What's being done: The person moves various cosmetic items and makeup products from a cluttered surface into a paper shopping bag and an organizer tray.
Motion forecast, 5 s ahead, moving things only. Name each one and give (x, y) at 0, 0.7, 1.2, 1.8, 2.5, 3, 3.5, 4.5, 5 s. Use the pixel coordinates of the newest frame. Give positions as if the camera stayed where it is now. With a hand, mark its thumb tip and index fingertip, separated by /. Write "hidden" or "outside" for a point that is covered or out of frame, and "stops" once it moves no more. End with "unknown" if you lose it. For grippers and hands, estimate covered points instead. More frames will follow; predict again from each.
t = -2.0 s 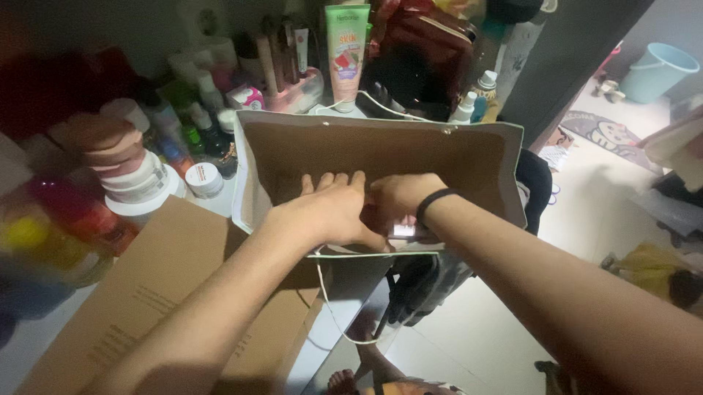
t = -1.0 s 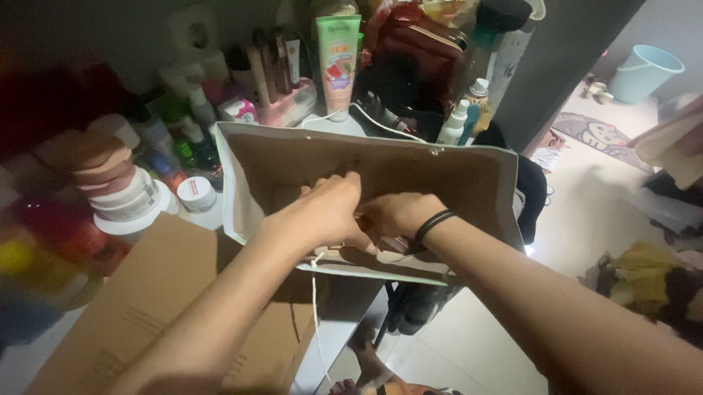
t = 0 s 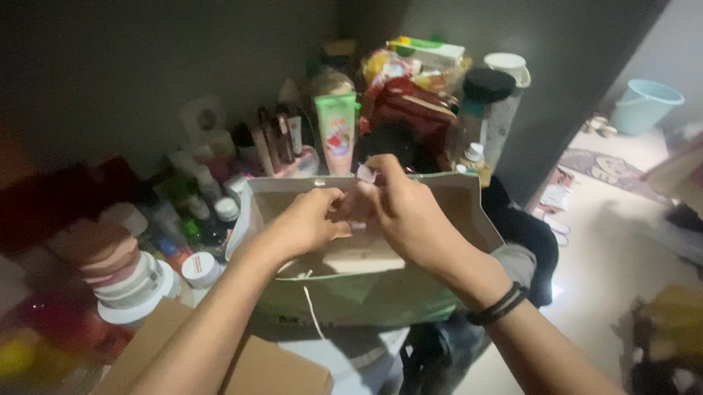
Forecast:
pale pink lip gloss tube: (362, 187) (316, 89) (319, 138) (311, 146) (304, 129) (298, 143) (293, 131) (305, 140) (302, 142)
left hand: (354, 231)/(347, 210) (311, 97)/(309, 100) (311, 144)/(313, 150) (307, 160)/(308, 160) (310, 164)/(304, 162) (303, 136)/(291, 130) (274, 103)/(265, 97) (283, 128)/(272, 115) (279, 129)/(272, 124)
right hand: (365, 191)/(371, 174) (338, 71)/(327, 88) (329, 130)/(324, 132) (316, 133)/(316, 134) (307, 142)/(306, 136) (304, 153)/(299, 144) (293, 121)/(292, 106) (312, 150)/(309, 142) (302, 153)/(304, 145)

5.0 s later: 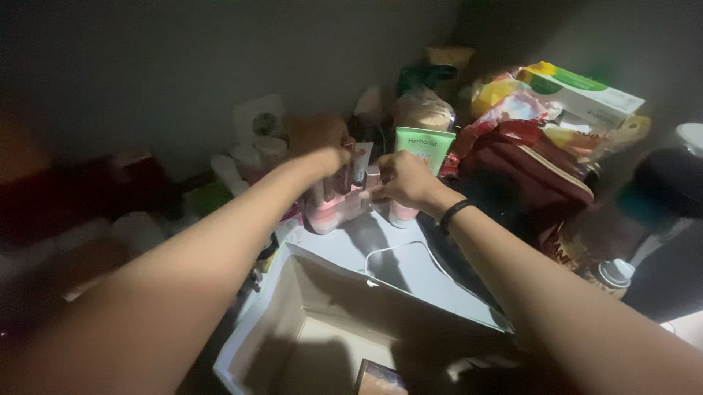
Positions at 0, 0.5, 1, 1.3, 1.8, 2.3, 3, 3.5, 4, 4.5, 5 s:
pale pink lip gloss tube: (373, 181) (375, 182) (375, 184) (380, 189) (380, 188) (380, 188) (380, 189) (376, 183) (382, 171) (379, 167) (376, 164)
left hand: (348, 155)/(342, 145) (348, 160)/(335, 152) (353, 150)/(331, 136) (363, 156)/(355, 142) (361, 135)/(365, 133) (352, 128)/(357, 130) (367, 156)/(358, 123) (359, 214)/(366, 185) (357, 228)/(358, 201) (355, 231)/(355, 207) (352, 233)/(354, 210)
right hand: (368, 197)/(375, 184) (367, 197)/(369, 185) (369, 201)/(374, 187) (372, 202)/(381, 192) (373, 201)/(386, 191) (371, 201)/(381, 190) (371, 201)/(378, 189) (380, 198)/(385, 179) (379, 178)/(390, 173) (383, 175)/(391, 138) (375, 169)/(376, 141)

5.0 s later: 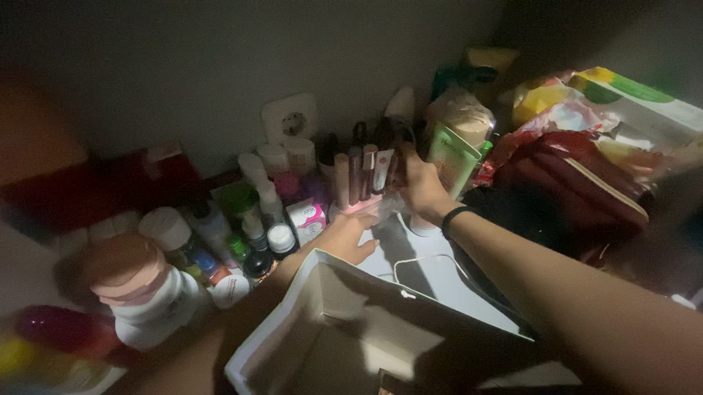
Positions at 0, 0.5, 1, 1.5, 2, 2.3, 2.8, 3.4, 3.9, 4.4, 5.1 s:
green paper shopping bag: (373, 338) (373, 338) (373, 338) (373, 338) (373, 338) (373, 338) (373, 338) outside outside outside outside
green and pink Herborist tube: (448, 171) (447, 174) (448, 172) (449, 172) (443, 188) (445, 196) stops
left hand: (372, 245)/(374, 220) (375, 245)/(376, 219) (374, 245)/(376, 215) (370, 244)/(374, 216) (386, 232)/(378, 227) (395, 233)/(368, 255) (360, 300)/(365, 298) outside outside outside outside
right hand: (398, 178)/(401, 149) (391, 184)/(397, 150) (391, 185)/(400, 157) (399, 189)/(410, 171) (425, 232)/(422, 244) (445, 250)/(438, 254) (552, 381)/(550, 362) unknown

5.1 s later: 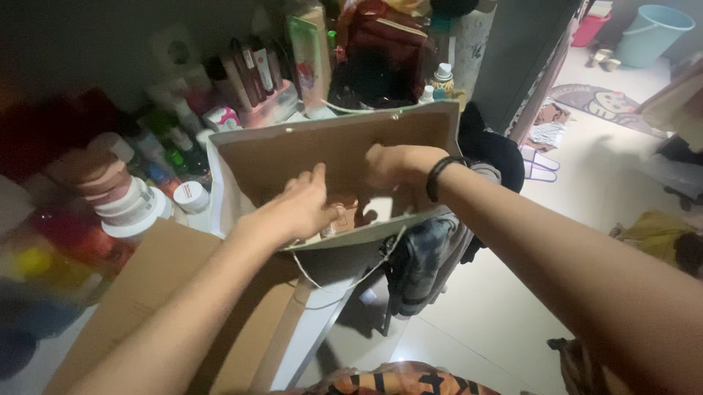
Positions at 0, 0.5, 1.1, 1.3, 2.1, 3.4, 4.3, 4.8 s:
green paper shopping bag: (335, 178) (335, 180) (340, 202) (341, 192) (336, 178) (340, 219) stops
red lip tint with bright pink cap: hidden hidden (379, 239) (382, 238) hidden (329, 59) (312, 97) (307, 108)
left hand: (340, 214)/(316, 163) (340, 185)/(322, 152) (349, 175)/(335, 157) (329, 163)/(323, 153) (274, 148)/(259, 115) (255, 97)/(255, 97) (311, 109)/(310, 102) (306, 122)/(304, 114)
right hand: (372, 179)/(380, 177) (382, 229)/(392, 219) (387, 236)/(388, 238) (387, 239)/(386, 234) (388, 197)/(392, 201) (254, 49)/(260, 70) (295, 90)/(305, 87) (292, 88)/(300, 86)

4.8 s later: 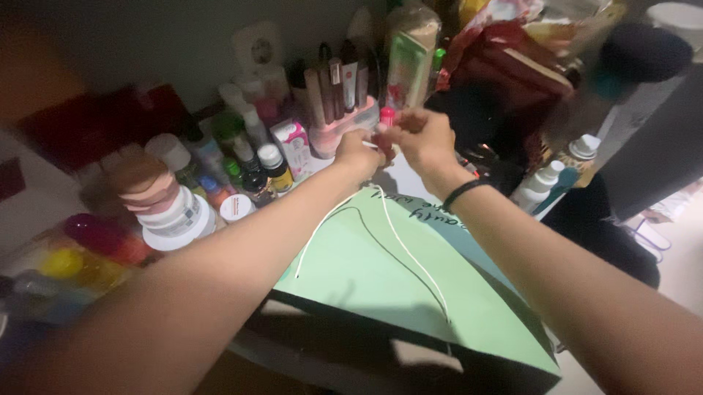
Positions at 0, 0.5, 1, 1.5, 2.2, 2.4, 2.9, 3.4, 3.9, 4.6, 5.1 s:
red lip tint with bright pink cap: (386, 127) (375, 116) (380, 81) (381, 72) (371, 79) (370, 80) (372, 79) hidden hidden hidden hidden
left hand: (384, 160)/(384, 149) (373, 147)/(369, 136) (375, 126)/(374, 119) (370, 121)/(374, 111) (369, 122)/(374, 110) (368, 122)/(373, 112) (369, 125)/(374, 112) (366, 120)/(372, 109) (365, 112)/(376, 98) (366, 113)/(360, 99) (364, 115)/(359, 98)
right hand: (382, 129)/(392, 127) (371, 113)/(378, 105) (376, 80)/(377, 71) (385, 77)/(384, 62) (383, 68)/(379, 65) (380, 60)/(378, 69) (382, 64)/(380, 72) (381, 63)/(381, 70) (380, 57)/(381, 60) (382, 71)/(380, 67) (376, 75)/(374, 66)

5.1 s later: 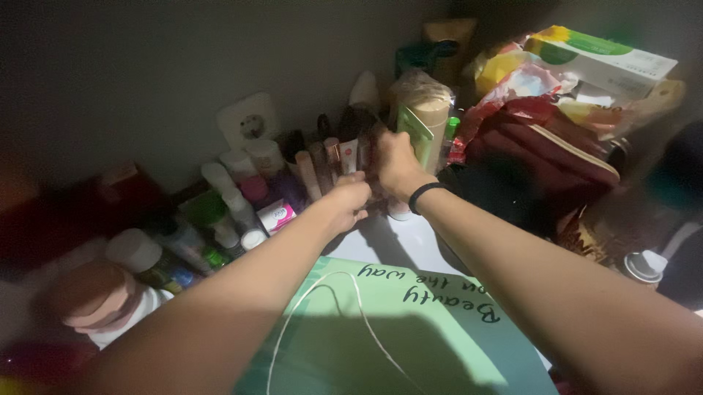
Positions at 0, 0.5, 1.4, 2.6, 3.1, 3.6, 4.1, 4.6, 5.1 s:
green paper shopping bag: (390, 335) (390, 335) (390, 335) (390, 335) (390, 335) outside outside outside outside
left hand: (367, 196)/(362, 172) (367, 193)/(362, 172) (373, 221)/(376, 205) (327, 321)/(334, 294) outside outside outside outside outside
right hand: (381, 155)/(378, 145) (383, 154)/(379, 146) (384, 207)/(387, 198) (374, 314)/(384, 296) outside/(430, 382) outside unknown

